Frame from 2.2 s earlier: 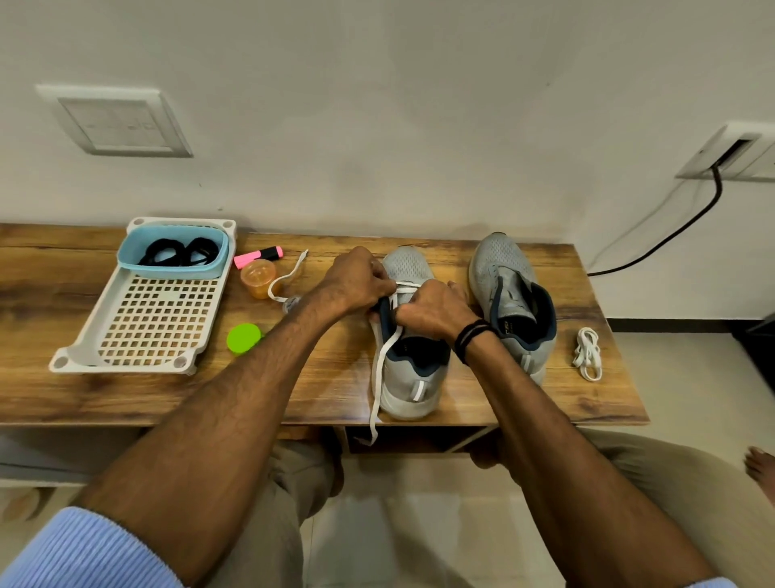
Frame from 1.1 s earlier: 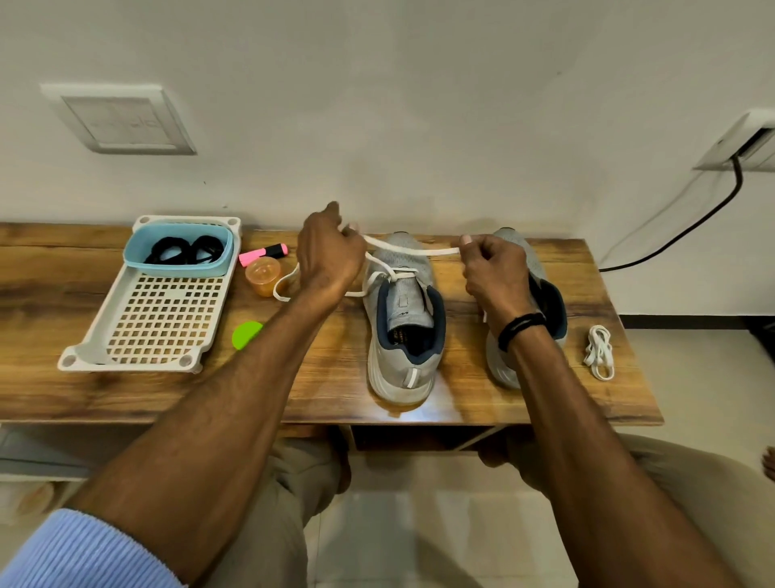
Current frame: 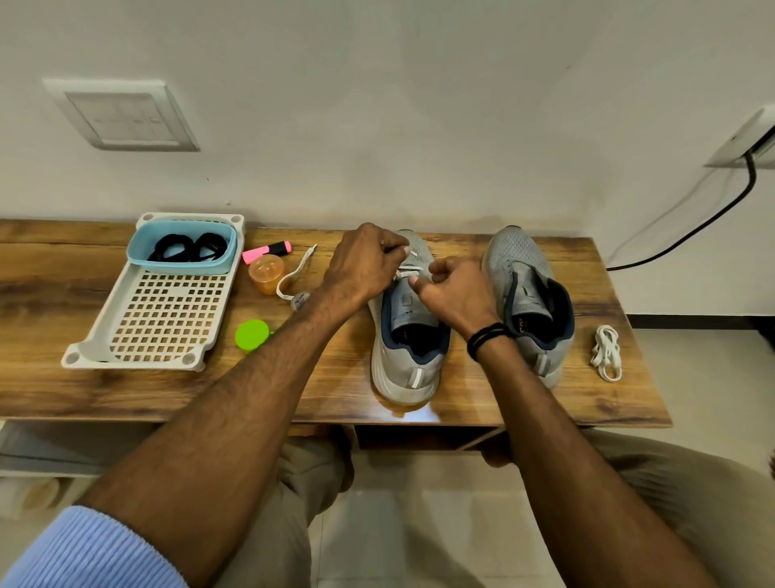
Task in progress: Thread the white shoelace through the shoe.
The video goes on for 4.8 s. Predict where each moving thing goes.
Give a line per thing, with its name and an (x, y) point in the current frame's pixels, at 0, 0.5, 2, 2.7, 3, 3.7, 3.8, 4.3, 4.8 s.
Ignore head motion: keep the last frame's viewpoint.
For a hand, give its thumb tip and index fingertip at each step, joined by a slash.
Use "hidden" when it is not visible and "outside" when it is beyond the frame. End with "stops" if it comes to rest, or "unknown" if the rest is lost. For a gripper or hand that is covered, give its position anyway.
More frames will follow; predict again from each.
white shoelace: (408, 267) (421, 276) (425, 279) (422, 283) (419, 281) (418, 281) (416, 284) (423, 273) (441, 264)
left hand: (405, 247)/(405, 240) (417, 274)/(413, 275) (417, 280)/(417, 296) (415, 282)/(413, 289) (412, 281)/(409, 292) (413, 290)/(416, 289) (416, 295)/(419, 290) (408, 294)/(407, 275) (405, 292)/(406, 270)
right hand: (414, 275)/(427, 271) (429, 283)/(424, 283) (428, 281)/(427, 275) (425, 283)/(428, 277) (426, 281)/(428, 280) (421, 279)/(424, 282) (420, 280)/(421, 284) (431, 261)/(428, 276) (514, 214)/(516, 224)

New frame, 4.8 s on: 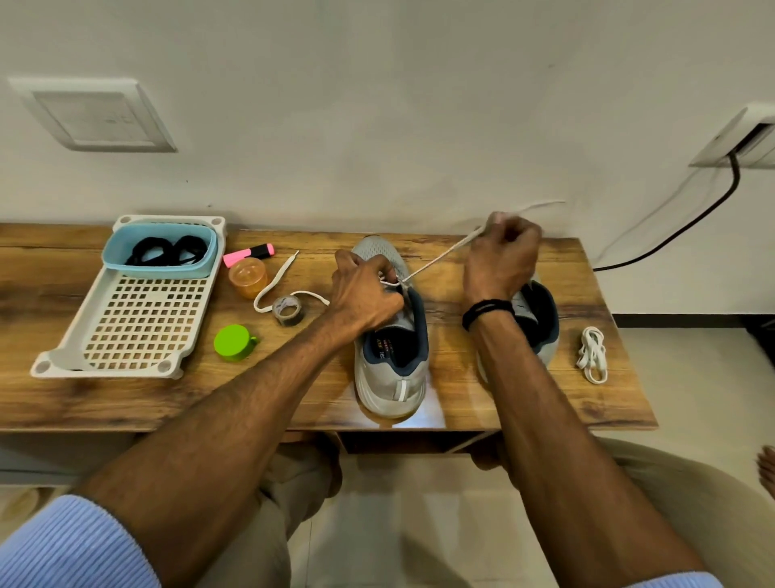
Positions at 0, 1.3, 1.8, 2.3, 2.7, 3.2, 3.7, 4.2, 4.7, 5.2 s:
white shoelace: (424, 267) (412, 266) (399, 279) (397, 277) (388, 267) (385, 268) (383, 272) (384, 271) (383, 273) (369, 279)
left hand: (388, 296)/(389, 273) (382, 293)/(364, 262) (373, 285)/(356, 288) (364, 278)/(358, 284) (378, 235)/(390, 237) (392, 235)/(395, 260) (383, 214)/(382, 243) (375, 238)/(371, 225) (377, 290)/(359, 295) (347, 292)/(357, 290)
right hand: (496, 216)/(499, 226) (528, 188)/(528, 186) (408, 240)/(420, 255) (406, 277)/(418, 282) (416, 216)/(407, 223) (420, 219)/(411, 220) (393, 235)/(392, 224) (397, 242)/(393, 231) (391, 254)/(387, 256) (379, 275)/(374, 273)

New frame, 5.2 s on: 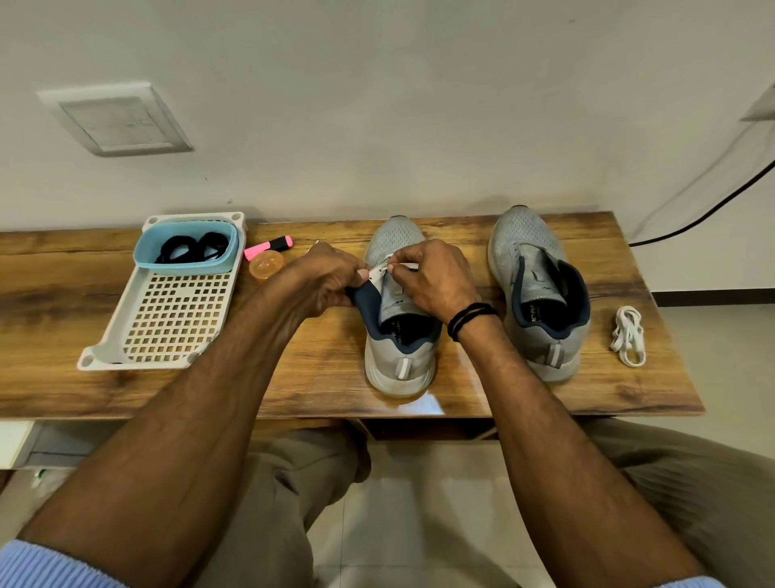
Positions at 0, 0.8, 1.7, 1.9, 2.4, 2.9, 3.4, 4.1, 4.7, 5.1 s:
grey sneaker: (398, 309) (395, 310) (395, 310) (391, 310) (379, 309) (378, 310) (382, 308) (385, 306) (378, 310) (376, 311)
white shoelace: (385, 265) (381, 270) (389, 263) (388, 264) (379, 265) (376, 265) (370, 261) (357, 257) (365, 268) (366, 269)
right hand: (394, 261)/(390, 259) (392, 259)/(387, 257) (392, 269)/(391, 274) (393, 270)/(394, 286) (381, 273)/(380, 274) (380, 270)/(378, 272) (398, 282)/(438, 241) (401, 283)/(459, 241) (410, 246)/(442, 219) (414, 247)/(438, 211)

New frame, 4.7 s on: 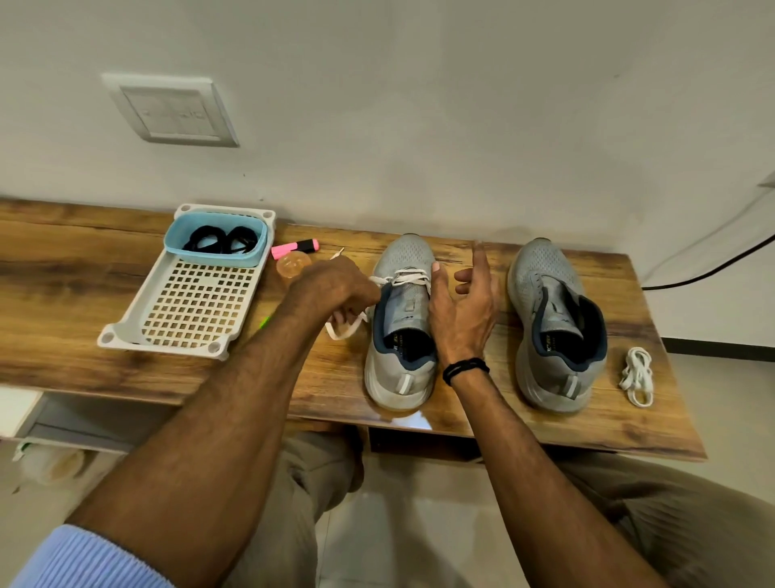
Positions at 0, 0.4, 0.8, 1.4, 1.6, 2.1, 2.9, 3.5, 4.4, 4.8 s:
white shoelace: (394, 280) (392, 281) (391, 279) (385, 268) (376, 270) (389, 251) (402, 268) (414, 275) (425, 283) (428, 287)
left hand: (368, 297)/(354, 312) (369, 286)/(369, 273) (371, 281)/(364, 280) (371, 224)/(384, 233) (376, 228)/(394, 216) (380, 220)/(398, 186) (418, 237)/(421, 233) (416, 274)/(412, 270) (425, 286)/(421, 290) (422, 287)/(420, 293)
right hand: (441, 264)/(473, 242) (444, 266)/(471, 234) (439, 263)/(453, 244) (442, 262)/(470, 233) (442, 257)/(454, 241) (386, 265)/(430, 218) (437, 241)/(433, 239) (428, 275)/(432, 285) (445, 297)/(441, 295) (443, 298)/(431, 291)

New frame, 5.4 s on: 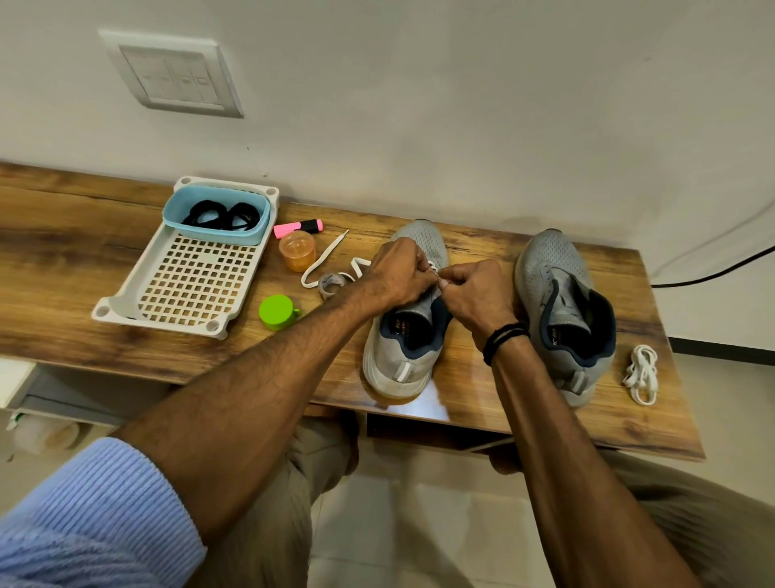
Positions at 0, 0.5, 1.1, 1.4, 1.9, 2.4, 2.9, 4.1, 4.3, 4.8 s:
left hand: (431, 274)/(425, 280) (427, 274)/(426, 270) (426, 270)/(427, 273) (430, 273)/(431, 272) (433, 277)/(430, 271) (428, 274)/(427, 273) (428, 275)/(428, 264) stops
right hand: (441, 285)/(436, 281) (436, 283)/(437, 282) (440, 291)/(435, 278) (442, 293)/(436, 282) (436, 285)/(431, 270) (433, 281)/(437, 277) (433, 281)/(437, 276) (435, 281)/(431, 279) (432, 278)/(431, 279) (453, 241)/(440, 274)

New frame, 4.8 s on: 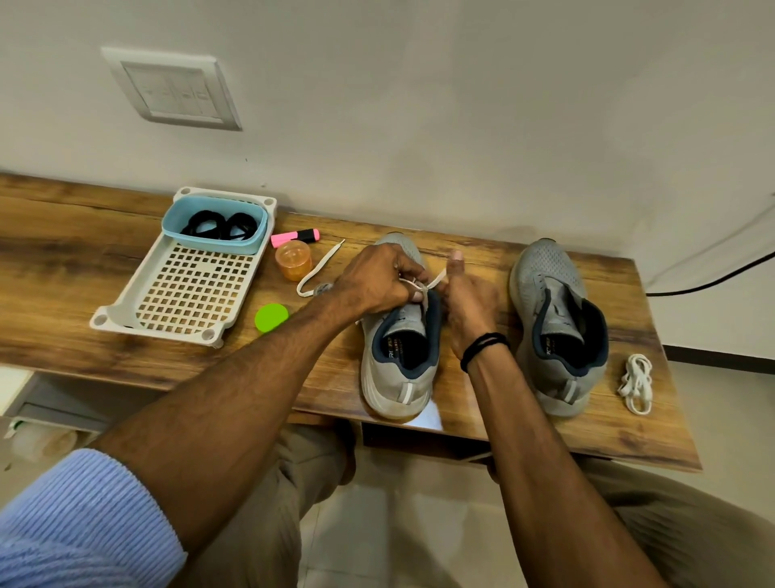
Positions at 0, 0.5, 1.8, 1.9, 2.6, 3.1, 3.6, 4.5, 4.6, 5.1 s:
grey sneaker: (401, 329) (402, 327) (405, 315) (407, 313) (407, 321) (405, 318) stops
left hand: (420, 293)/(426, 271) (396, 301)/(387, 254) (386, 280)/(377, 284) (390, 276)/(380, 281) (405, 233)/(426, 185) (400, 299)/(389, 269) (392, 291)/(382, 274) (415, 236)/(431, 234) (413, 231)/(419, 248) (399, 232)/(397, 246)
right hand: (446, 250)/(434, 283) (510, 234)/(495, 256) (446, 287)/(445, 285) (447, 289)/(445, 278) (447, 227)/(426, 247) (499, 228)/(471, 242) (518, 229)/(492, 247) (444, 244)/(426, 243) (453, 242)/(437, 244) (423, 241)/(422, 237)

